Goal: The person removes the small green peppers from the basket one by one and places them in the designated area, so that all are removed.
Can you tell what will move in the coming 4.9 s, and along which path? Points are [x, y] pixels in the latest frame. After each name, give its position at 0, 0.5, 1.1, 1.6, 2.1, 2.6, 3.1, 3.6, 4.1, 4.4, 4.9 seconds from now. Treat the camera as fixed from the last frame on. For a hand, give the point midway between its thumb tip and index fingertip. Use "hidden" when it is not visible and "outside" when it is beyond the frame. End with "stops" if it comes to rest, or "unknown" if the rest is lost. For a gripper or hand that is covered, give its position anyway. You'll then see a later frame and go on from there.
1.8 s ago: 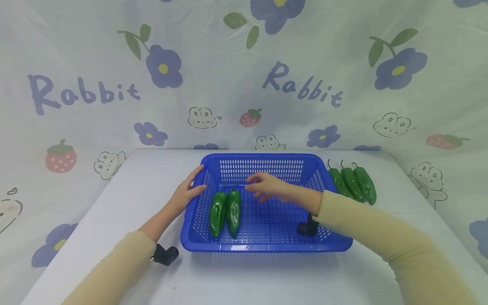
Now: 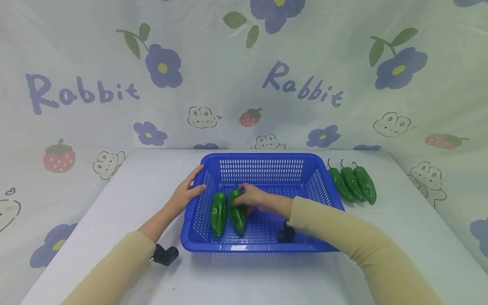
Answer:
green pepper: [238, 212] [244, 208] [264, 200] [282, 190] [310, 186] [333, 186] [356, 182] [373, 178] [383, 172] [385, 173] [386, 180]
right hand: [227, 199] [233, 196] [252, 186] [270, 173] [298, 168] [321, 167] [343, 163] [362, 159] [375, 154] [377, 155] [379, 165]

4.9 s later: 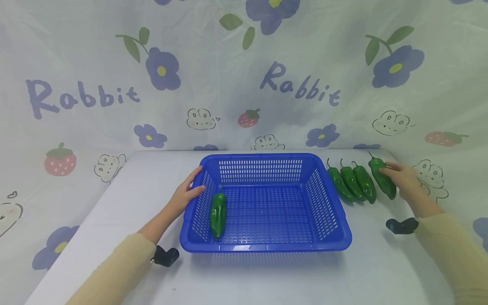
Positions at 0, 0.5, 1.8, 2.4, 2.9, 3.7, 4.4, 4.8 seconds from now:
right hand: [378, 164] [378, 170] [378, 165] [342, 140] [291, 144] [231, 184] [216, 200] [214, 203]

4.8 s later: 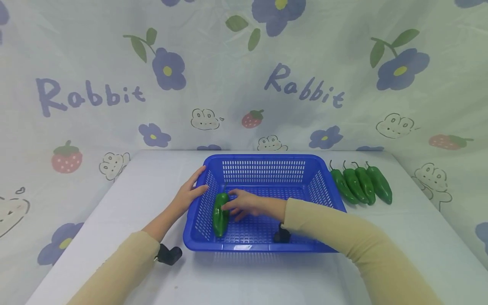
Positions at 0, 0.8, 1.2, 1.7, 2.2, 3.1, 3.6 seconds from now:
green pepper: [221, 214] [219, 218] [219, 218] [221, 217] [231, 211] [274, 186] [301, 175]
right hand: [216, 203] [209, 205] [210, 205] [212, 206] [221, 198] [264, 171] [296, 157]

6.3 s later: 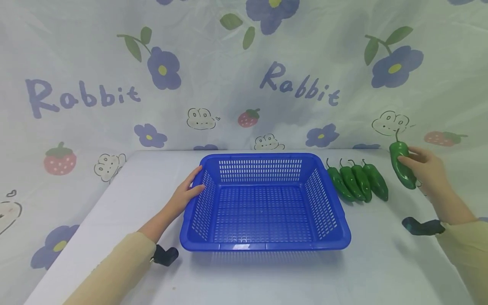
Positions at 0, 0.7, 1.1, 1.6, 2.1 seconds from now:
green pepper: [402, 165] [395, 173] [392, 177] [389, 181] [388, 181]

